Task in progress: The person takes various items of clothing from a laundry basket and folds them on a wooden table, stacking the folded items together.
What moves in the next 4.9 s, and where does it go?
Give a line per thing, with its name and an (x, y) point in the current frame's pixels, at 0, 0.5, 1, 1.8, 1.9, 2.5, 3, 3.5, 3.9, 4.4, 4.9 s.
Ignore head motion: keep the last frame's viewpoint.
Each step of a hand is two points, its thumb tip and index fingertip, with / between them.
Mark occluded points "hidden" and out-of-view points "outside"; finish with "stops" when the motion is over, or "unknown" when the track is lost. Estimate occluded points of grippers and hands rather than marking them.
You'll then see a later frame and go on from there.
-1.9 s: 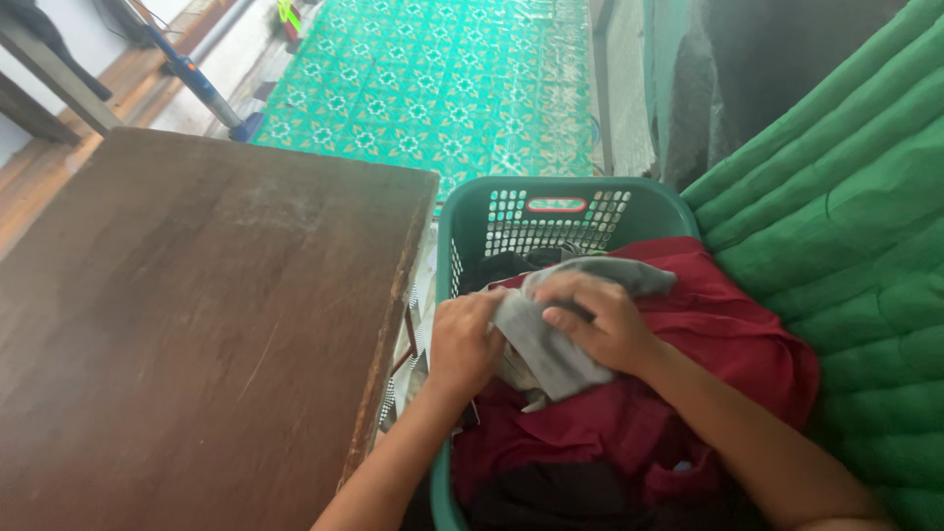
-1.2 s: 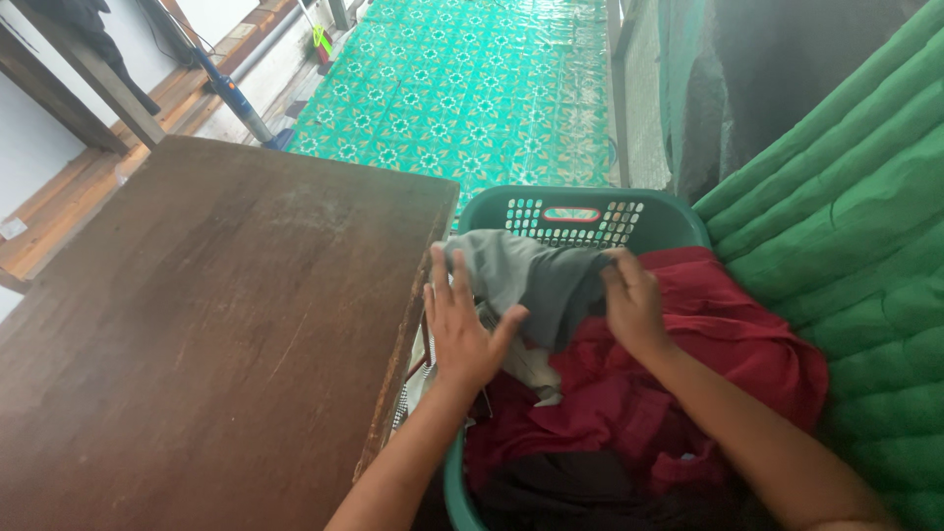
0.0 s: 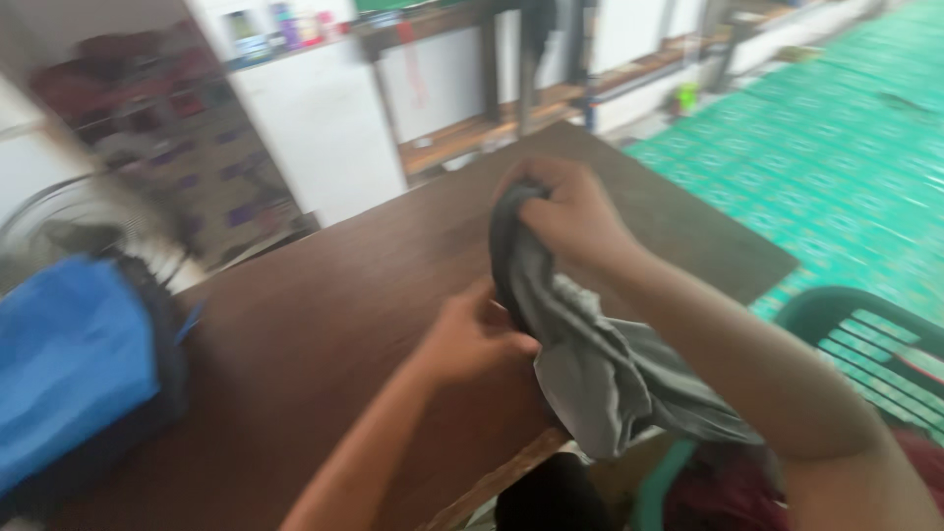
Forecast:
gray shorts with black side stripes: (597, 361) (468, 395) (419, 421) (364, 270) (329, 216) (382, 374) (406, 368) (534, 317) (549, 339) (533, 326) (499, 339)
left hand: (530, 347)/(520, 286) (363, 371)/(347, 339) (316, 417)/(320, 413) (142, 245)/(125, 219) (125, 230)/(86, 190) outside/(284, 500) (334, 354)/(283, 343) (480, 289)/(440, 258) (480, 349)/(454, 304) (374, 392)/(358, 335) (382, 339)/(341, 310)
right hand: (528, 207)/(506, 200) (441, 254)/(421, 247) (436, 277)/(421, 286) (460, 133)/(453, 127) (469, 115)/(464, 96) (544, 373)/(545, 375) (465, 288)/(460, 258) (635, 294)/(651, 264) (557, 289)/(549, 258) (478, 249)/(485, 217) (465, 264)/(468, 231)

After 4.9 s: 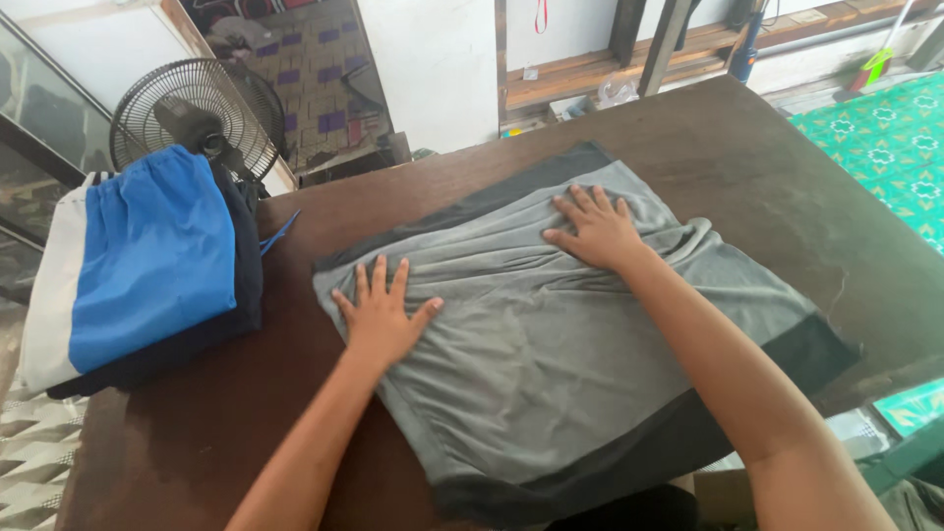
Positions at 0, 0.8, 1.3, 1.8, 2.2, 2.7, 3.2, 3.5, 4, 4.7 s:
gray shorts with black side stripes: (568, 332) (535, 311) (534, 312) (532, 308) (533, 329) (516, 327) (526, 315) (521, 340) (528, 272) (494, 297)
left hand: (439, 304)/(401, 260) (403, 288)/(388, 249) (401, 273)/(373, 240) (408, 290)/(386, 248) (408, 303)/(393, 266) (414, 519)/(423, 453) (368, 448)/(371, 438) (347, 451)/(352, 445) (311, 254)/(320, 256) (358, 295)/(344, 275)
right hand: (547, 236)/(558, 198) (554, 216)/(572, 179) (554, 215)/(573, 181) (551, 220)/(568, 186) (561, 219)/(568, 193) (661, 403)/(664, 331) (739, 461)/(713, 421) (785, 431)/(776, 433) (687, 132)/(686, 115) (608, 212)/(611, 202)

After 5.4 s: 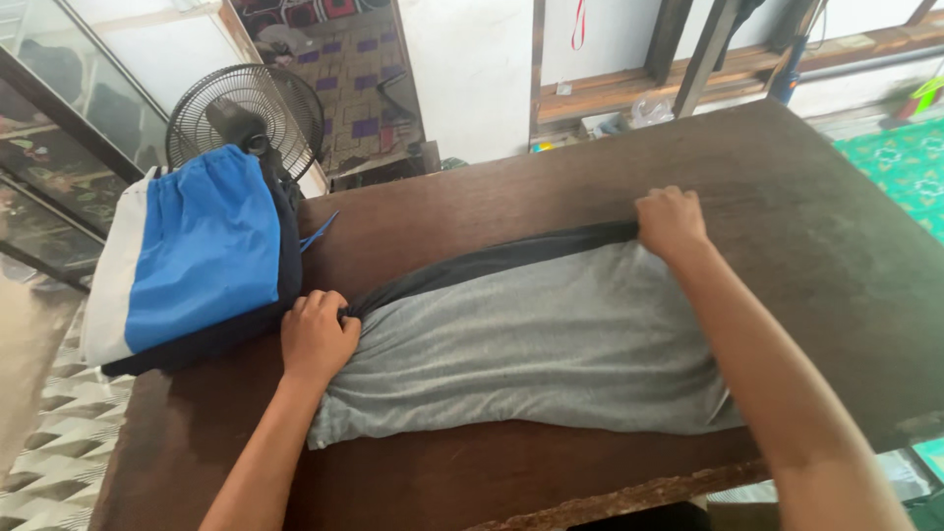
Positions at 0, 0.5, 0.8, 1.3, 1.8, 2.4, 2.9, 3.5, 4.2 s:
gray shorts with black side stripes: (516, 336) (501, 215) (513, 242) (529, 331) (525, 336) (534, 332) (531, 331) (538, 339) (531, 328)
left hand: (347, 318)/(343, 308) (269, 195)/(265, 178) (288, 319)/(294, 304) (326, 432)/(336, 425) (495, 340)/(481, 303) (507, 358)/(482, 302) (507, 325)/(484, 288) (514, 246)/(505, 227) (509, 240)/(508, 233)
right hand: (650, 218)/(646, 215) (757, 99)/(748, 94) (791, 223)/(785, 208) (764, 406)/(750, 392) (525, 343)/(526, 294) (647, 346)/(658, 293) (606, 279)/(614, 252) (610, 223)/(609, 202) (631, 216)/(627, 209)

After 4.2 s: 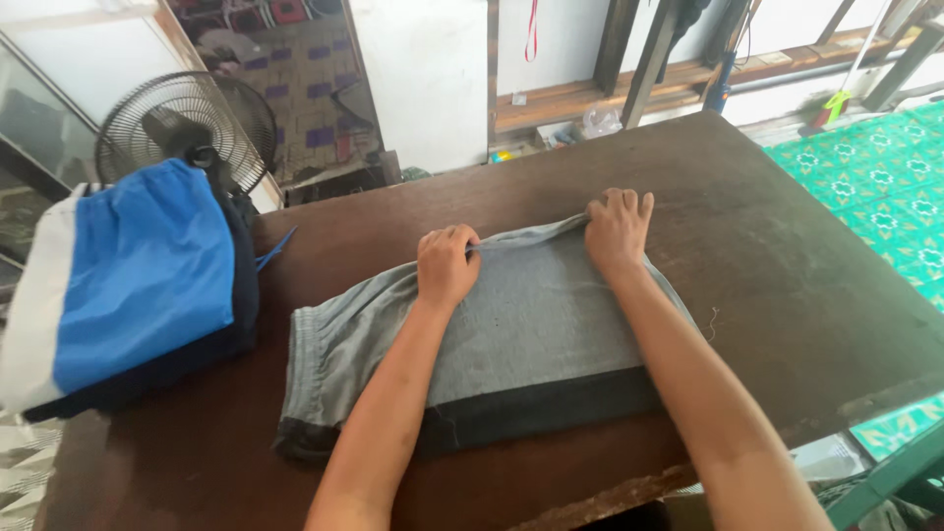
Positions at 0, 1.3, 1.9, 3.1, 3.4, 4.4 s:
gray shorts with black side stripes: (501, 339) (508, 365) (505, 364) (501, 362) (496, 369) (514, 371)
left hand: (475, 250)/(474, 242) (486, 301)/(482, 299) (490, 308)/(483, 289) (436, 300)/(436, 277) (321, 341)/(303, 316) (361, 337)/(352, 307)
right hand: (597, 220)/(593, 213) (633, 291)/(646, 291) (577, 301)/(598, 250) (549, 330)/(552, 282) (544, 329)/(554, 278) (615, 273)/(617, 256)

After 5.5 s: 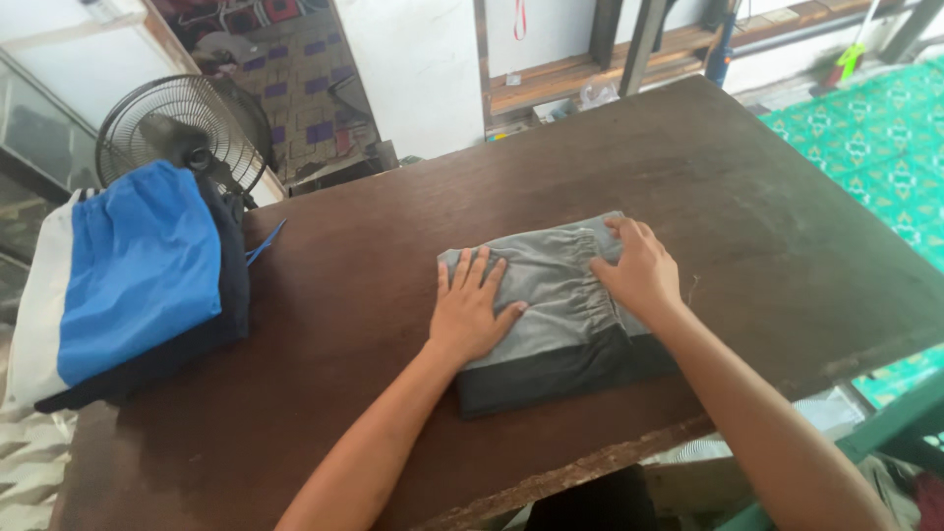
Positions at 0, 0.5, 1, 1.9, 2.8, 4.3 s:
gray shorts with black side stripes: (553, 313) (541, 319) (528, 329) (428, 403) (191, 203) (129, 299)
left hand: (523, 303)/(499, 258) (462, 278)/(423, 245) (467, 346)/(427, 350) (320, 349)/(315, 338) (26, 190)/(21, 170) (8, 398)/(71, 374)
right hand: (591, 263)/(607, 223) (533, 303)/(536, 260) (528, 293)/(532, 256) (427, 298)/(422, 278) (265, 80)/(260, 65) (261, 296)/(257, 289)

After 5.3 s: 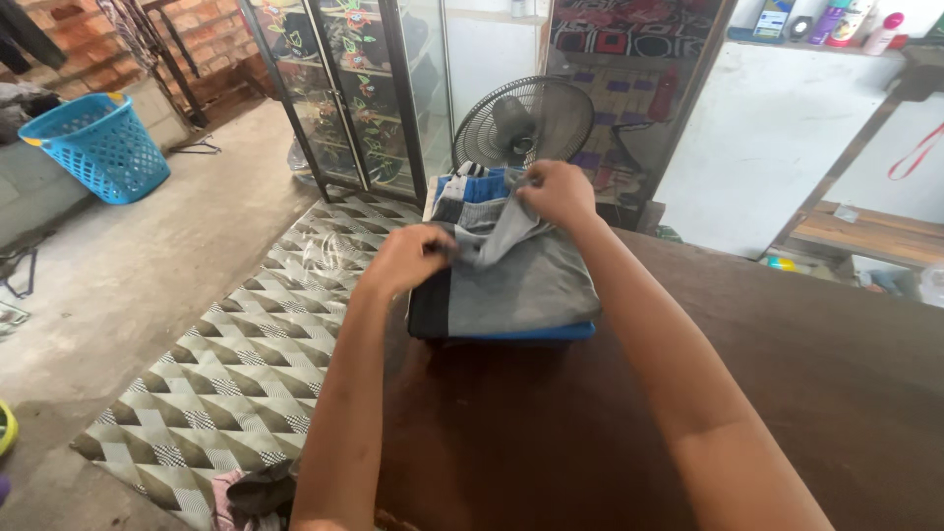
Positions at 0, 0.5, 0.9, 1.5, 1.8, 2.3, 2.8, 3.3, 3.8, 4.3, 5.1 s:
gray shorts with black side stripes: (504, 268) (504, 251) (502, 245) (505, 243) (507, 253) (509, 240) (505, 245) (505, 245) hidden hidden hidden
left hand: (442, 257)/(448, 244) (490, 231)/(472, 198) (490, 221)/(471, 194) (411, 255)/(448, 261) (410, 305)/(428, 276) (466, 300)/(432, 297) (512, 444)/(453, 385) outside unknown
right hand: (526, 188)/(530, 170) (524, 212)/(539, 172) (526, 210)/(545, 182) (584, 267)/(553, 267) (571, 337)/(598, 277) (548, 312)/(578, 286) (603, 430)/(633, 362) outside unknown

